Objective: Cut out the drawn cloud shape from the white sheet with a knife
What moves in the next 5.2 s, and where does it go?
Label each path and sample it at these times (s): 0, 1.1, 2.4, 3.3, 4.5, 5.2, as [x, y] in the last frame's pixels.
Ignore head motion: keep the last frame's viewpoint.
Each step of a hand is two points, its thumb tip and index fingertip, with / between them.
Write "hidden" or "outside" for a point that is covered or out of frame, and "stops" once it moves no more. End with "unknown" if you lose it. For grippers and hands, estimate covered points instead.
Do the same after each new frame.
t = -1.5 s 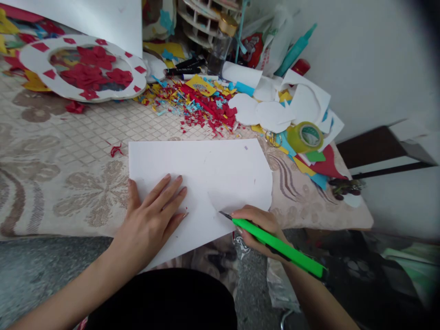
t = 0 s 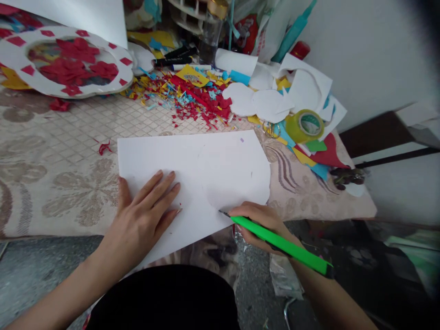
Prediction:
green utility knife: [280, 243] [286, 230] [273, 211] [271, 211] [276, 208] [278, 226]
white paper sheet: [173, 179] [175, 179] [174, 169] stops
left hand: [174, 209]/[180, 189] [174, 208]/[180, 189] [193, 240]/[215, 228] [191, 236]/[215, 225] [194, 237]/[215, 225] [192, 235]/[217, 223]
right hand: [241, 226]/[228, 220] [247, 223]/[236, 220] [237, 207]/[227, 202] [236, 207]/[224, 202] [243, 206]/[233, 203] [244, 212]/[229, 207]

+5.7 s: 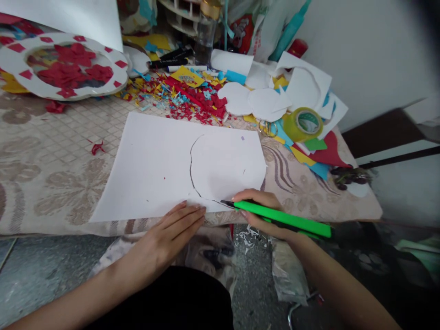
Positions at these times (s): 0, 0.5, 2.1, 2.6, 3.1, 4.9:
green utility knife: [280, 217] [296, 219] [330, 163] [283, 120] [268, 126] [256, 134]
white paper sheet: [165, 169] [165, 170] [114, 12] [185, 177] [186, 182] [180, 183]
white cloud-shaped paper cutout: [227, 170] [227, 170] hidden [204, 112] [201, 120] [190, 112]
left hand: [182, 234]/[209, 223] [189, 223]/[202, 204] unknown
right hand: [244, 211]/[234, 204] [275, 186]/[276, 173] [318, 138]/[318, 133] [255, 112]/[262, 108] [244, 117]/[250, 111] [231, 130]/[241, 119]

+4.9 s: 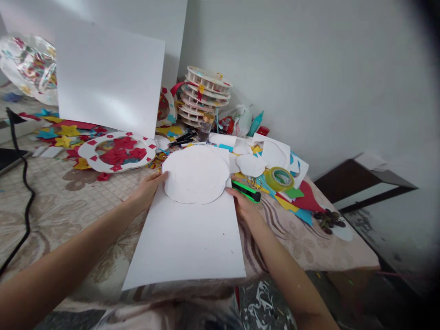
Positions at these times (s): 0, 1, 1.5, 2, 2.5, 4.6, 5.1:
green utility knife: [245, 191] [257, 173] [252, 174] [256, 173] [247, 184] [299, 177] [294, 167]
white paper sheet: [189, 234] [179, 253] [175, 263] [182, 244] [191, 223] [240, 183] [284, 149]
white cloud-shaped paper cutout: [197, 174] [203, 189] [206, 201] [200, 178] [187, 161] [188, 166] [195, 175]
left hand: [170, 173]/[172, 174] [181, 181]/[179, 183] [185, 185]/[181, 190] [171, 172]/[174, 174] [160, 165]/[162, 166] [171, 166]/[175, 167] [172, 170]/[173, 170]
right hand: [228, 189]/[234, 180] [236, 168]/[239, 166] [236, 177]/[240, 168] [245, 166]/[248, 165] [223, 187]/[224, 178] [270, 169]/[271, 169] [284, 158]/[282, 165]

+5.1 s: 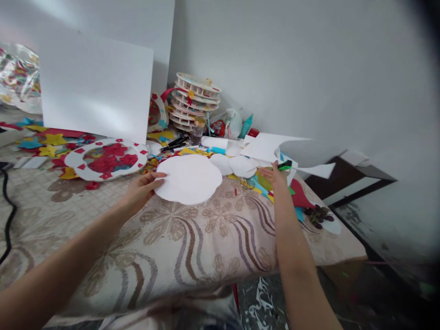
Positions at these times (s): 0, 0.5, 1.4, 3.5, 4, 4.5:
green utility knife: [283, 166] [264, 165] [242, 168] [251, 192] [265, 175] [252, 154]
white paper sheet: [272, 149] [259, 153] [259, 153] [247, 160] [257, 145] [259, 148]
white cloud-shaped paper cutout: [188, 179] [182, 209] stops
left hand: [164, 175]/[166, 175] [171, 187]/[167, 181] [274, 323]/[272, 321] unknown
right hand: [274, 158]/[272, 165] [250, 158]/[247, 165] [228, 163]/[226, 167] [251, 190]/[252, 182] [263, 173]/[264, 166] [245, 153]/[252, 147]

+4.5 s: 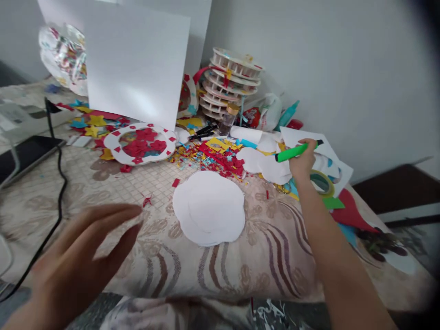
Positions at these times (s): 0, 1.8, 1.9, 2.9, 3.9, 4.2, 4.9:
green utility knife: [296, 151] [255, 195] [254, 196] [250, 206] [274, 202] [291, 240] [293, 265]
white cloud-shaped paper cutout: [209, 208] [209, 208] [209, 208] [200, 212] [196, 210] [196, 213] [200, 217]
right hand: [286, 149]/[297, 143] [248, 190]/[250, 181] [247, 191]/[249, 182] [239, 196]/[244, 188] [259, 190]/[247, 187] [261, 221]/[261, 210] [263, 244]/[264, 227]

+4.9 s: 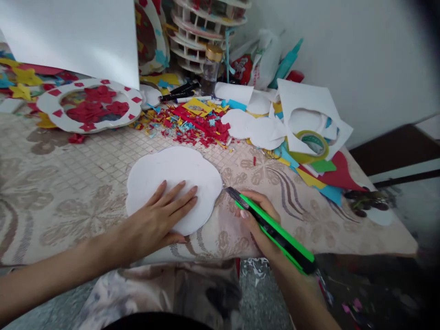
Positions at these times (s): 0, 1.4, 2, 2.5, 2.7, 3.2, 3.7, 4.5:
green utility knife: [271, 229] [246, 198] [244, 218] [245, 214] [244, 209] [244, 207] [249, 206] [244, 202]
white cloud-shaped paper cutout: [175, 189] [186, 165] stops
left hand: [187, 239]/[198, 201] [196, 184]/[204, 163] [195, 184]/[204, 163] unknown
right hand: [241, 211]/[244, 194] [219, 202]/[207, 194] [217, 210]/[204, 204] [218, 209]/[206, 201] [218, 208]/[207, 200] [217, 205]/[204, 199] [219, 204]/[207, 201] [216, 203]/[205, 197]

